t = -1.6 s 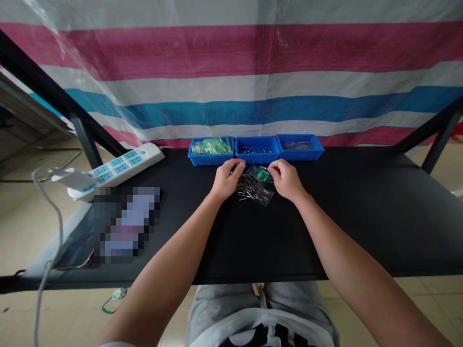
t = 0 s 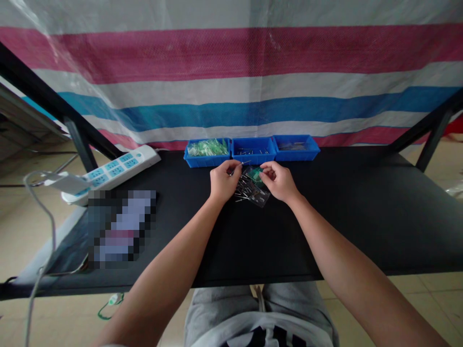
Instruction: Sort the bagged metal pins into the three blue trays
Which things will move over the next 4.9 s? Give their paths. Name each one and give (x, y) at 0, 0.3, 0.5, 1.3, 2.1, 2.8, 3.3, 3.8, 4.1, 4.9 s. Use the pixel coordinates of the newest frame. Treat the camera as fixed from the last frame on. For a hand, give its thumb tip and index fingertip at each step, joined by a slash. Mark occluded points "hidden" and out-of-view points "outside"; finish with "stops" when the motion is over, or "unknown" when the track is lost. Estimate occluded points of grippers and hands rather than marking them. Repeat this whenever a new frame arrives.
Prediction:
small metal pin: (244, 164) (237, 153) (238, 152) hidden hidden hidden hidden hidden hidden hidden
small metal pin: hidden hidden hidden hidden hidden (253, 170) (253, 170) (254, 170) (252, 169) (235, 152)
left hand: (240, 166)/(240, 165) (233, 156)/(233, 155) (234, 157)/(234, 155) (227, 172)/(225, 174) (227, 173)/(228, 175) (250, 172)/(250, 169) (248, 171)/(248, 177) (248, 170)/(249, 178) (245, 169)/(246, 172) (232, 157)/(233, 151)
right hand: (260, 174)/(260, 170) (261, 173)/(262, 164) (262, 173)/(263, 162) (272, 163)/(272, 162) (275, 160)/(274, 163) (261, 170)/(262, 180) (257, 173)/(259, 180) (259, 172)/(258, 178) (259, 172)/(257, 174) (264, 168)/(263, 173)

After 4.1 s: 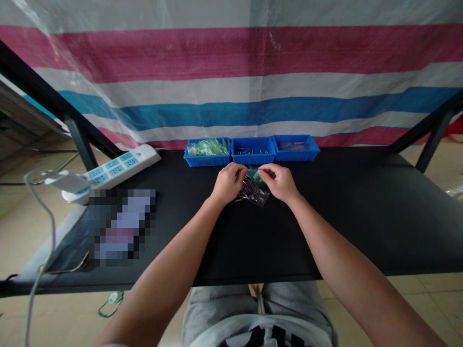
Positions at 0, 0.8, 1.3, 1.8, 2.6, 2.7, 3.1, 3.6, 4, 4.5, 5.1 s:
small metal pin: (252, 170) (235, 152) hidden hidden hidden hidden hidden hidden hidden hidden hidden
left hand: (244, 169)/(245, 172) (232, 157)/(233, 151) (218, 172)/(220, 175) (228, 179)/(223, 181) (248, 164)/(246, 174) (250, 164)/(247, 173) (249, 163)/(249, 174) (249, 167)/(249, 172) (253, 173)/(251, 172) (248, 172)/(248, 171) (243, 172)/(239, 153)
right hand: (258, 172)/(257, 174) (263, 168)/(262, 173) (273, 163)/(272, 170) (271, 166)/(270, 171) (256, 174)/(259, 185) (252, 177)/(256, 189) (253, 178)/(255, 182) (255, 175)/(257, 182) (256, 175)/(258, 178) (258, 171)/(260, 175) (269, 164)/(267, 171)

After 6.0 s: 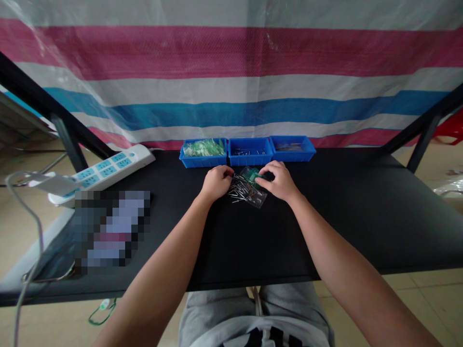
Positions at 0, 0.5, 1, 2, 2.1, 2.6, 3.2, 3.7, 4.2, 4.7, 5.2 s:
left hand: (226, 178)/(233, 174) (227, 179)/(236, 173) (230, 178)/(236, 174) (231, 179)/(237, 175) (232, 179)/(237, 175) (230, 178)/(237, 173) (238, 174)/(239, 164) (244, 170)/(246, 176) (249, 175)/(248, 173) (251, 177)/(247, 179) (240, 170)/(237, 153)
right hand: (256, 180)/(259, 177) (248, 199)/(251, 187) (247, 191)/(249, 191) (254, 187)/(252, 189) (254, 186)/(252, 190) (252, 185)/(250, 188) (261, 173)/(256, 178) (259, 169)/(257, 173) (257, 171)/(256, 175) (255, 172)/(254, 173) (255, 172)/(255, 169)

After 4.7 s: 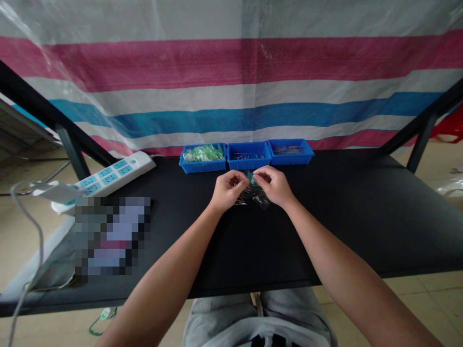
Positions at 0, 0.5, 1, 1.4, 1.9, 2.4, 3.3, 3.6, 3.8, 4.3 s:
small metal pin: hidden hidden hidden hidden hidden (250, 177) (252, 179) (249, 170) (237, 157) hidden
left hand: (250, 181)/(246, 183) (240, 175)/(236, 157) (228, 177)/(236, 170) (227, 180)/(232, 175) (230, 177)/(234, 174) (245, 177)/(245, 184) (251, 181)/(249, 184) (245, 175)/(245, 177) (241, 172)/(239, 164) (244, 176)/(239, 158)
right hand: (254, 177)/(253, 178) (254, 176)/(254, 173) (252, 184)/(251, 186) (247, 192)/(248, 192) (253, 183)/(253, 187) (254, 177)/(254, 178) (254, 178)/(253, 179) (252, 180)/(255, 169) (253, 179)/(258, 164) (254, 179)/(258, 164)

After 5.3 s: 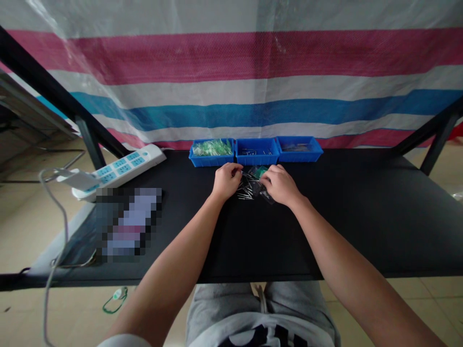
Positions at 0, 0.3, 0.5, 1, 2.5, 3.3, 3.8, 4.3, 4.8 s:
left hand: (238, 171)/(242, 168) (248, 170)/(249, 170) (252, 172)/(247, 185) (251, 172)/(250, 176) (243, 172)/(243, 155) (234, 176)/(239, 178) (237, 176)/(241, 178) (238, 172)/(242, 172) (250, 169)/(250, 180)
right hand: (260, 180)/(260, 184) (263, 174)/(263, 179) (262, 174)/(261, 179) (263, 169)/(262, 181) (262, 175)/(263, 176) (249, 185)/(245, 184) (250, 186)/(249, 188) (262, 176)/(259, 181) (264, 171)/(263, 176)

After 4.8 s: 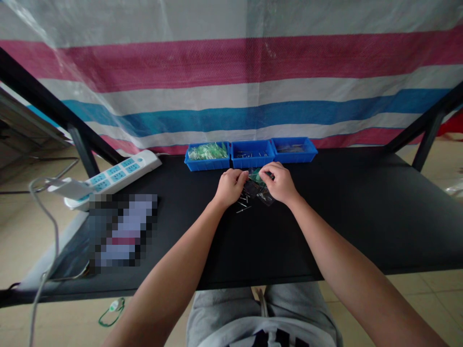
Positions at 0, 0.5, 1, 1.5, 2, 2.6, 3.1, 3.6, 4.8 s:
small metal pin: hidden hidden hidden hidden hidden (269, 181) (276, 171) (256, 174) (255, 170)
pile of loose metal pins: (245, 197) (245, 197) (245, 197) (245, 197) (247, 192) (251, 191) stops
left hand: (247, 172)/(247, 182) (250, 178)/(250, 175) (252, 178)/(251, 172) (253, 182)/(242, 153) (253, 214)/(244, 162) (264, 204)/(252, 172) (264, 195)/(252, 169) (254, 180)/(256, 179) (249, 176)/(251, 175)
right hand: (260, 173)/(260, 178) (258, 175)/(258, 180) (260, 171)/(261, 170) (260, 171)/(261, 171) (288, 155)/(277, 164) (269, 180)/(271, 184) (274, 165)/(274, 160) (257, 173)/(258, 175) (259, 174)/(257, 173)

